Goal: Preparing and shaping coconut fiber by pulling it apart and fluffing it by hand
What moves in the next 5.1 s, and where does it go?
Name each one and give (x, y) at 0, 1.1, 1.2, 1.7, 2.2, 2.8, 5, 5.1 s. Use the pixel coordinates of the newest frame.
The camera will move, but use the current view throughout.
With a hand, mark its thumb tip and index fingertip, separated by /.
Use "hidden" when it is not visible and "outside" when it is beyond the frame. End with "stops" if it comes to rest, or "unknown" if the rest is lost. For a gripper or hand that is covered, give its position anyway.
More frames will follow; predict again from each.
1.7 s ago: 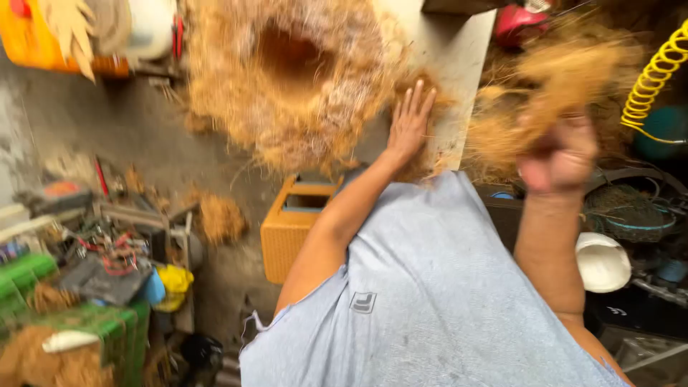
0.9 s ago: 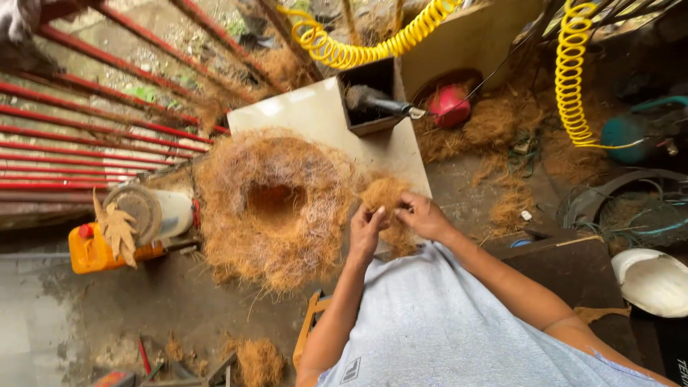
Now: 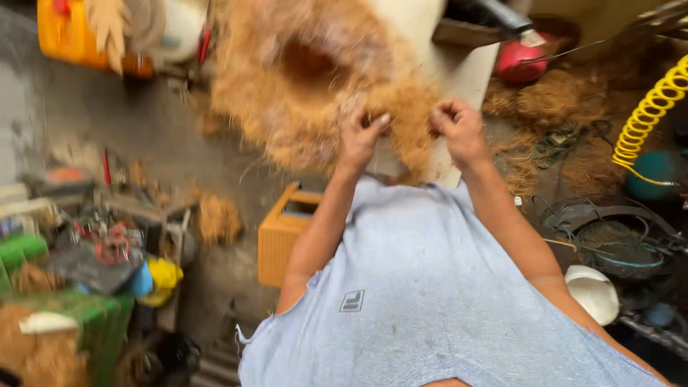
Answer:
clump of coconut fiber: (409, 118) (293, 153) (295, 150) (292, 149) (293, 146) (310, 143) (334, 118) (336, 115)
left hand: (388, 115)/(385, 108) (242, 168)/(241, 169) (248, 165)/(245, 163) (280, 160)/(271, 150) (257, 159)/(243, 143) (302, 129)/(297, 133) (325, 136)/(320, 106) (325, 136)/(319, 109)
right hand: (432, 111)/(434, 115) (330, 117)/(340, 120) (338, 120)/(345, 126) (316, 143)/(318, 136) (333, 127)/(338, 104) (310, 130)/(308, 128) (352, 83)/(355, 64) (351, 85)/(349, 75)

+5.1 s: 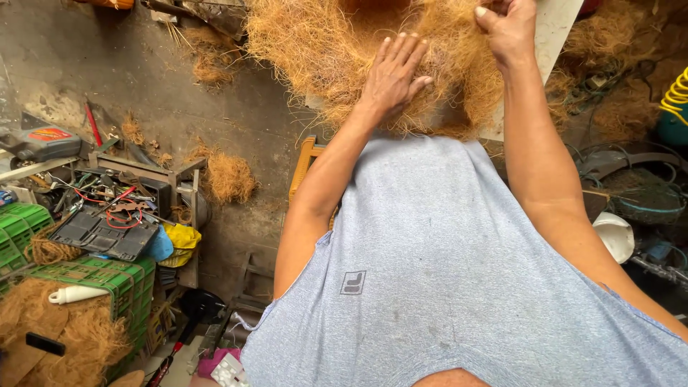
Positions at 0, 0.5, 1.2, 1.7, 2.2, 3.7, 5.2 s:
clump of coconut fiber: (449, 48) (458, 53) (463, 58) (460, 61) (413, 87) (390, 109) (404, 110)
left hand: (432, 76)/(428, 38) (453, 82)/(449, 35) (464, 80)/(465, 39) (452, 96)/(454, 56) (396, 122)/(381, 120) (364, 131)/(363, 128) (398, 120)/(397, 95)
right hand: (478, 8)/outside (476, 19)/(482, 13) (486, 13)/outside (489, 42)/(493, 35) (444, 107)/(445, 91) (418, 107)/(427, 105) (411, 121)/(412, 121)

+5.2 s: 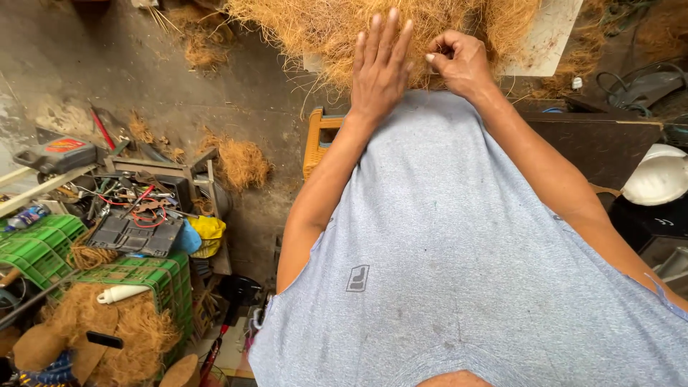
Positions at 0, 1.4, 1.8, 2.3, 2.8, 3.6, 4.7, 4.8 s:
fiber-covered nest-shaped pot: (344, 16) (344, 16) (344, 16) (344, 16) (344, 16) (344, 16) (387, 2) (389, 1)
clump of coconut fiber: (419, 43) outside outside outside (402, 35) (385, 47) (382, 58) (375, 57)
left hand: (412, 59)/(408, 26) (436, 27)/outside (471, 20)/outside (460, 44)/outside (358, 86)/(343, 80) (369, 94)/(364, 106) (356, 80)/(346, 71) (346, 76)/(334, 64)

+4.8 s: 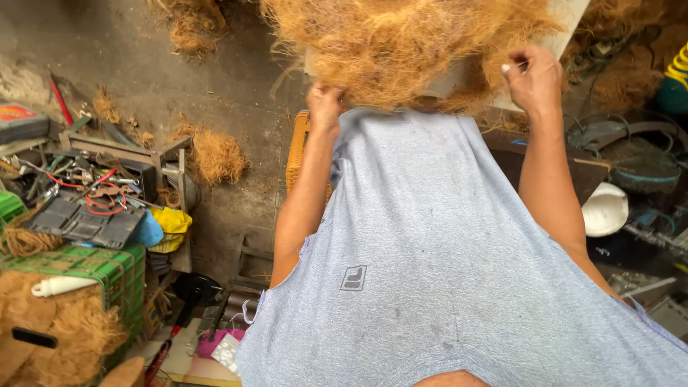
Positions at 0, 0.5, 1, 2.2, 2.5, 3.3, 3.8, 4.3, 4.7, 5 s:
clump of coconut fiber: (376, 70) (343, 61) hidden hidden hidden hidden hidden hidden hidden hidden
clump of coconut fiber: hidden (503, 43) (519, 30) (543, 17) (496, 18) (480, 30) (492, 19) (487, 15) (492, 16) (491, 22)
left hand: (345, 84)/(334, 71) (293, 72)/(266, 69) (523, 97)/(560, 47) (504, 53)/(510, 34) (498, 35)/(461, 29) (470, 25)/(463, 37) (487, 18)/(480, 18) (480, 14)/(471, 24) (468, 22)/(457, 43) (471, 22)/(470, 33)
right hand: (504, 68)/(508, 60) (494, 74)/(517, 37) (558, 66)/(554, 50) (572, 1)/outside (514, 15)/(517, 12) (502, 1)/(504, 12) outside/(521, 2) (500, 21)/(504, 3) outside (512, 18)/outside

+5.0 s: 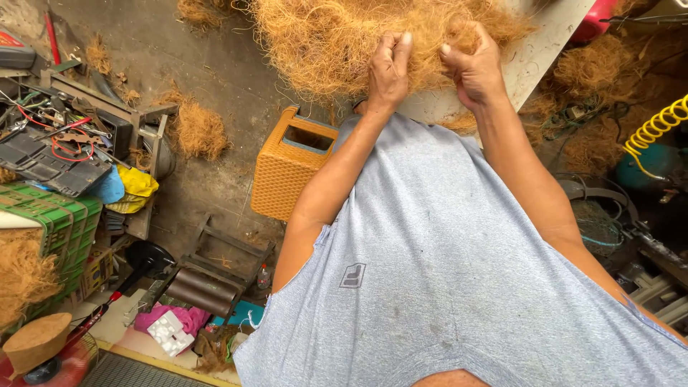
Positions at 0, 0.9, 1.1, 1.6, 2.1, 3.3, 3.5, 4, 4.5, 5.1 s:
clump of coconut fiber: (432, 45) (444, 45) (436, 53) (444, 57) (447, 55) (461, 50) (464, 46) (458, 41) (436, 44) (353, 90)
left hand: (404, 37)/(406, 48) (430, 45)/(422, 33) (401, 34)/(394, 26) (417, 51)/(405, 27) (391, 79)/(431, 60) (422, 78)/(446, 48) (443, 93)/(471, 57) (413, 71)/(451, 50) (420, 118)/(417, 107) (348, 96)/(330, 95)
right hand: (441, 42)/(458, 22) (443, 47)/(452, 38) (459, 41)/(473, 32) (472, 56)/(485, 37) (471, 49)/(485, 44) (481, 48)/(485, 42) (481, 48)/(491, 42) (491, 39)/(497, 32) outside (419, 98)/(420, 106)

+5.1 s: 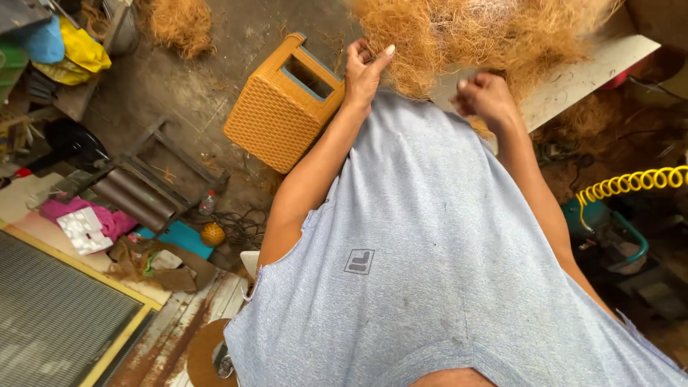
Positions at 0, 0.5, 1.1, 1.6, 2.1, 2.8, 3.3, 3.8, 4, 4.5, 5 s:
clump of coconut fiber: (406, 45) (393, 34) (392, 31) (393, 41) (401, 42) (401, 42) (401, 42) hidden hidden hidden hidden
clump of coconut fiber: hidden hidden hidden (521, 77) (508, 101) (624, 195) (678, 140) (450, 42) (445, 38) (461, 34) (460, 37)
left hand: (391, 48)/(367, 38) (376, 19)/(371, 26) (389, 51)/(371, 37) (346, 58)/(348, 53) (444, 118)/(464, 112) (493, 97)/(537, 87) (516, 113)/(544, 96) (440, 53)/(435, 68) (419, 42)/(415, 54) (464, 44)/(444, 22) (408, 41)/(401, 26)
right hand: (461, 83)/(459, 92) (413, 7)/(418, 17) (419, 42)/(423, 34) (546, 46)/(540, 48) (495, 122)/(513, 118) (637, 197)/(653, 187) outside (470, 27)/(469, 51) (486, 14)/(476, 39) outside/(505, 22) outside/(549, 26)

